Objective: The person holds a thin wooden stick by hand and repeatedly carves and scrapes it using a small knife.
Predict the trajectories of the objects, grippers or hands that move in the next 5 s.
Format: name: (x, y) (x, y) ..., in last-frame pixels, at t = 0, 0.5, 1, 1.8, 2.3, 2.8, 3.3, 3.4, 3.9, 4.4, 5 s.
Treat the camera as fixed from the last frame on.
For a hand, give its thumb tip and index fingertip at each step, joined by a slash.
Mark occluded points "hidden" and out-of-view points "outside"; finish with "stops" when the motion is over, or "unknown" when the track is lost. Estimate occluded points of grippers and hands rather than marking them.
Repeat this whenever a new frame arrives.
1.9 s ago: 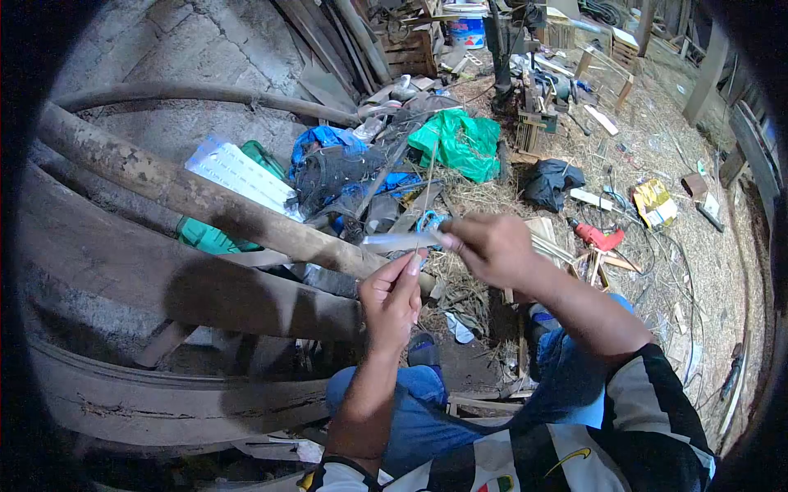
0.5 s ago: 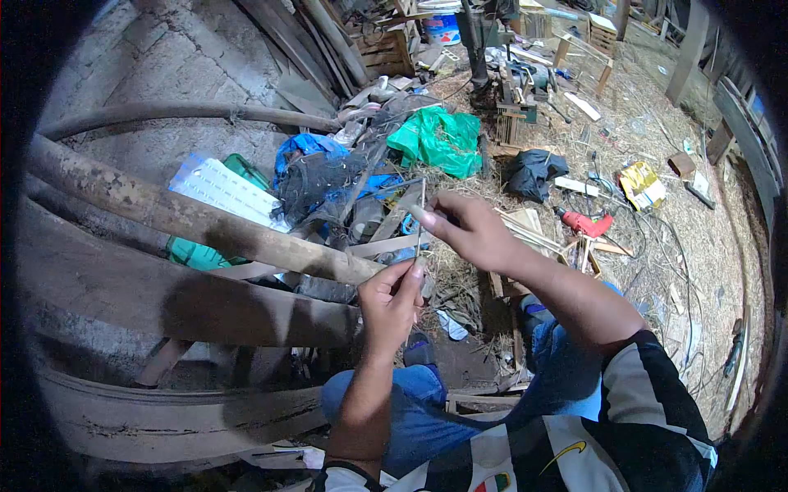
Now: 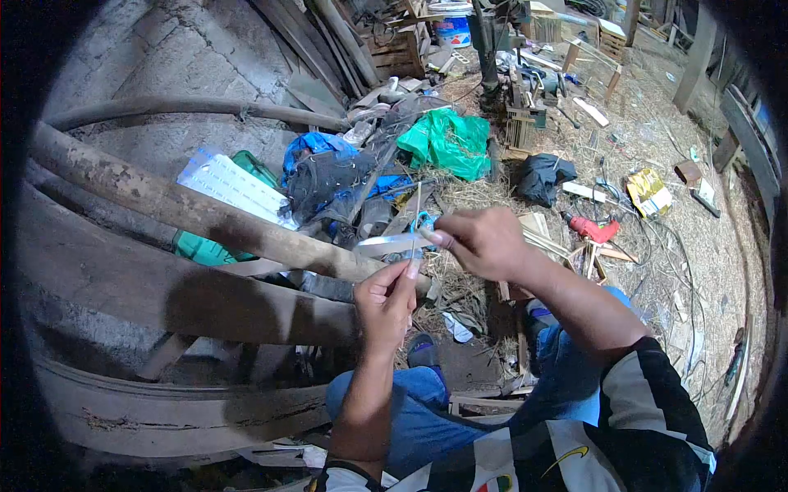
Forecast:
small knife with dark handle: (409, 241) (422, 215) (447, 179) (400, 238) (403, 242) (400, 254) (403, 249) (405, 244) (405, 243) (405, 243) (406, 236)
thin wooden stick: (415, 230) (423, 236) (429, 233) (415, 240) (411, 243) (403, 248) stops
left hand: (414, 267)/(419, 261) (421, 267)/(426, 262) (421, 268)/(429, 267) (409, 264)/(414, 254) (406, 264)/(408, 251) (402, 265)/(403, 253) stops
right hand: (438, 233)/(454, 233) (445, 220)/(450, 215) (461, 179)/(459, 190) (434, 244)/(444, 237) (438, 243)/(451, 235) (431, 259)/(443, 250) (433, 250)/(445, 244) (434, 249)/(448, 244) (433, 243)/(444, 236) (435, 247)/(441, 237) (433, 244)/(438, 236)

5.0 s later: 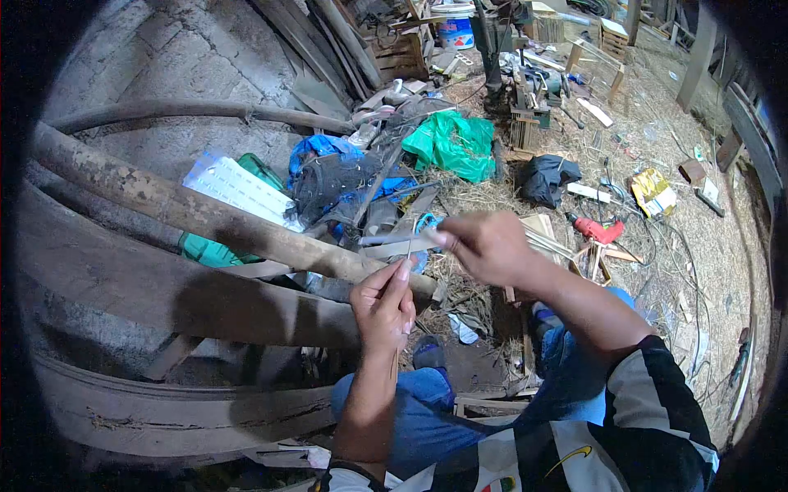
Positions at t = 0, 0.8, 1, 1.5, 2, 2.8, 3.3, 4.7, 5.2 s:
small knife with dark handle: (411, 237) (425, 206) (419, 219) (460, 161) (440, 187) (449, 175) (445, 176) (427, 221) (439, 200)
thin wooden stick: (410, 248) (403, 246) (407, 248) (437, 262) (419, 244) (414, 241) (416, 241) stops
left hand: (404, 268)/(412, 259) (398, 265)/(409, 258) (402, 262)/(410, 257) (430, 280)/(435, 274) (413, 264)/(425, 265) (409, 268)/(418, 266) (408, 268)/(417, 264) (411, 263)/(424, 264) (414, 261)/(425, 260)
right hand: (438, 245)/(443, 238) (448, 211)/(457, 212) (431, 238)/(433, 243) (451, 192)/(455, 213) (459, 201)/(464, 206) (466, 189)/(474, 197) (465, 190)/(481, 196) (448, 226)/(459, 221) (460, 203)/(474, 205)

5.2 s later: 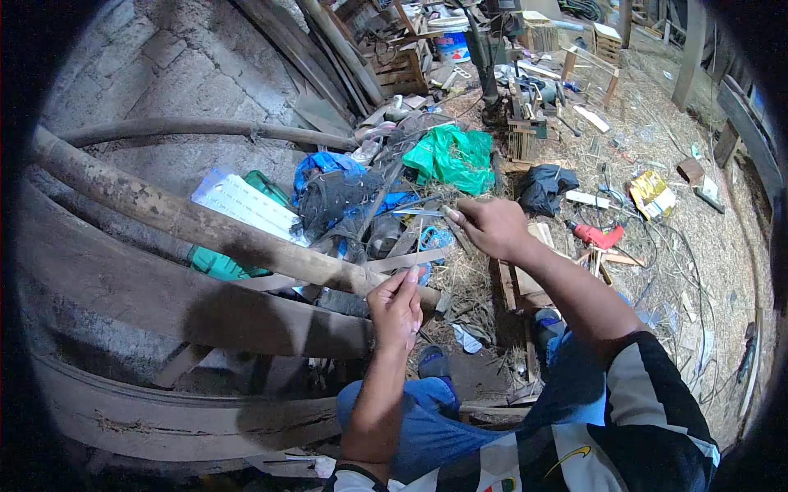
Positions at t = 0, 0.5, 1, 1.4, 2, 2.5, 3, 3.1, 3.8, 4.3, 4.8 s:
small knife with dark handle: (433, 213) (442, 202) (413, 248) (451, 190) (453, 191) (404, 266) (410, 244) (423, 219) (433, 189) (435, 197) (418, 227)
thin wooden stick: (417, 252) (425, 253) (417, 258) (419, 255) (439, 261) (411, 258) (405, 259) (408, 258) (421, 255) (433, 256) (409, 256)
left hand: (411, 271)/(422, 269) (422, 275)/(427, 271) (414, 273)/(420, 271) (414, 276)/(421, 273) (433, 279)/(441, 282) (409, 276)/(421, 275) (405, 275)/(412, 269) (407, 276)/(414, 271) (418, 277)/(427, 276) (427, 280)/(435, 279) (403, 280)/(411, 274)
right hand: (453, 215)/(468, 216) (457, 208)/(469, 212) (436, 250)/(446, 245) (461, 200)/(472, 204) (448, 203)/(459, 221) (431, 268)/(434, 254) (438, 248)/(440, 240) (449, 227)/(452, 218) (446, 206)/(459, 216) (445, 212)/(455, 218) (438, 239)/(446, 232)

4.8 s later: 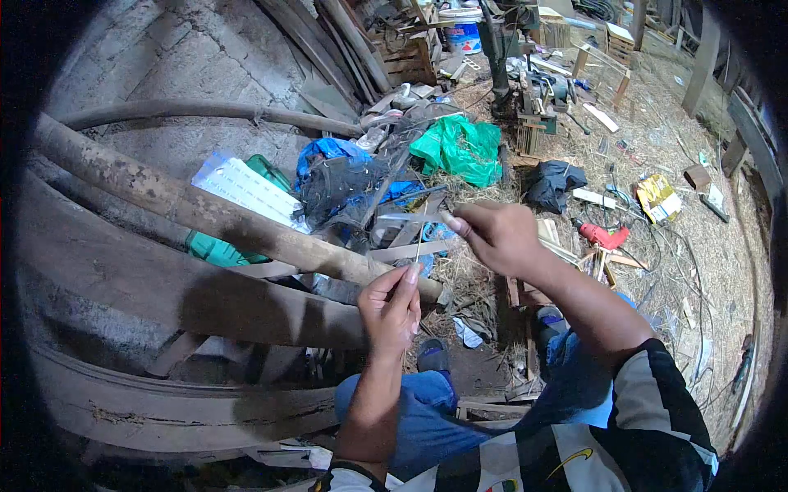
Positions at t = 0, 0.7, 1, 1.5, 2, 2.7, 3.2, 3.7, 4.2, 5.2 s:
small knife with dark handle: (430, 218) (448, 189) (453, 199) (428, 227) (453, 191) (495, 154) (439, 219) (416, 262) stops
thin wooden stick: (419, 248) (426, 246) (445, 255) (413, 269) (393, 256) (453, 248) (416, 215) (413, 218) (428, 214) (434, 214)
left hand: (412, 273)/(420, 267) (416, 269)/(428, 267) (432, 271)/(445, 272) (384, 258)/(386, 258) (341, 263)/(355, 257) (431, 288)/(437, 296) (410, 267)/(422, 264) (415, 273)/(426, 265) (415, 269)/(432, 269) (420, 270)/(433, 266)
right hand: (451, 232)/(459, 224) (465, 200)/(469, 202) (444, 225)/(453, 235) (435, 257)/(441, 262) (443, 234)/(458, 240) (470, 183)/(483, 196) (454, 228)/(464, 227) (440, 267)/(452, 252) (445, 261)/(456, 250) (446, 261)/(459, 252)

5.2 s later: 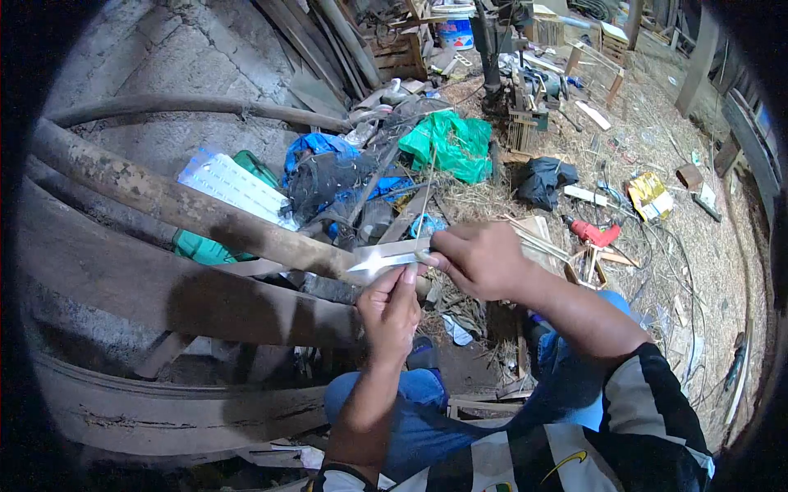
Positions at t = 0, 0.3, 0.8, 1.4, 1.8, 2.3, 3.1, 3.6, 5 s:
small knife with dark handle: (404, 258) (415, 227) (421, 226) (427, 198) (436, 204) (413, 231) (405, 248) (420, 217) (467, 161)
thin wooden stick: (424, 210) (420, 211) (416, 214) (422, 213) (441, 225) (413, 212) (420, 208) (422, 213) (439, 236)
left hand: (408, 269)/(422, 265) (410, 269)/(420, 263) (406, 271)/(413, 265) (412, 271)/(419, 263) (428, 271)/(434, 264) (412, 266)/(420, 262) (411, 265)/(411, 258) (414, 266)/(415, 257) (417, 272)/(422, 266)
right hand: (436, 259)/(449, 249) (440, 237)/(458, 231) (439, 237)/(451, 230) (448, 217)/(462, 214) (435, 213)/(445, 226) (436, 235)/(449, 231) (435, 252)/(445, 244) (444, 223)/(456, 219) (473, 167)/(475, 192)

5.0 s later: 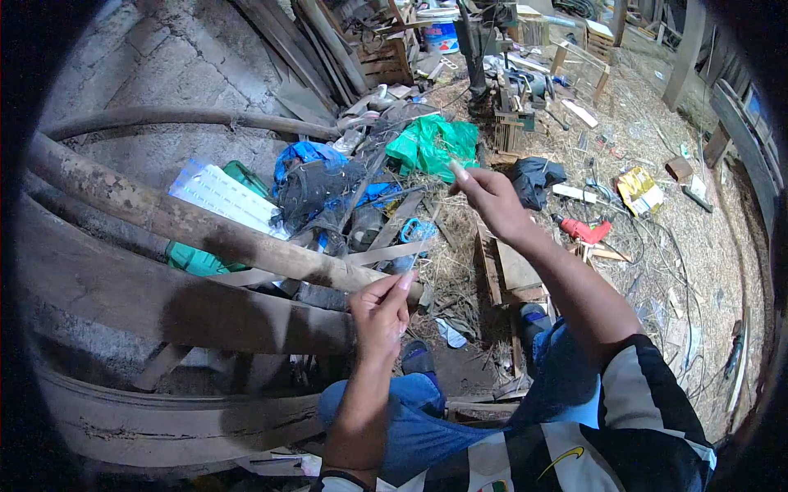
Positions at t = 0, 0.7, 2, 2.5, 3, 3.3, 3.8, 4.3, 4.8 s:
small knife with dark handle: (451, 165) (466, 142) (402, 234) (432, 178) (401, 230) (402, 226) (412, 208) (398, 237) (400, 237)
thin wooden stick: (425, 240) (432, 239) (408, 238) (429, 248) (405, 246) (403, 247) (407, 247) stops
left hand: (405, 277)/(409, 270) (422, 281)/(423, 274) (405, 277)/(405, 260) (422, 278)/(425, 265) (403, 274)/(404, 257) stops
right hand: (456, 171)/(459, 195) (454, 167)/(454, 186) (428, 233)/(438, 226) (428, 207)/(435, 221) (426, 234)/(438, 228) (430, 229)/(440, 226) (436, 214)/(449, 213) (427, 234)/(435, 232) (428, 233)/(441, 227)

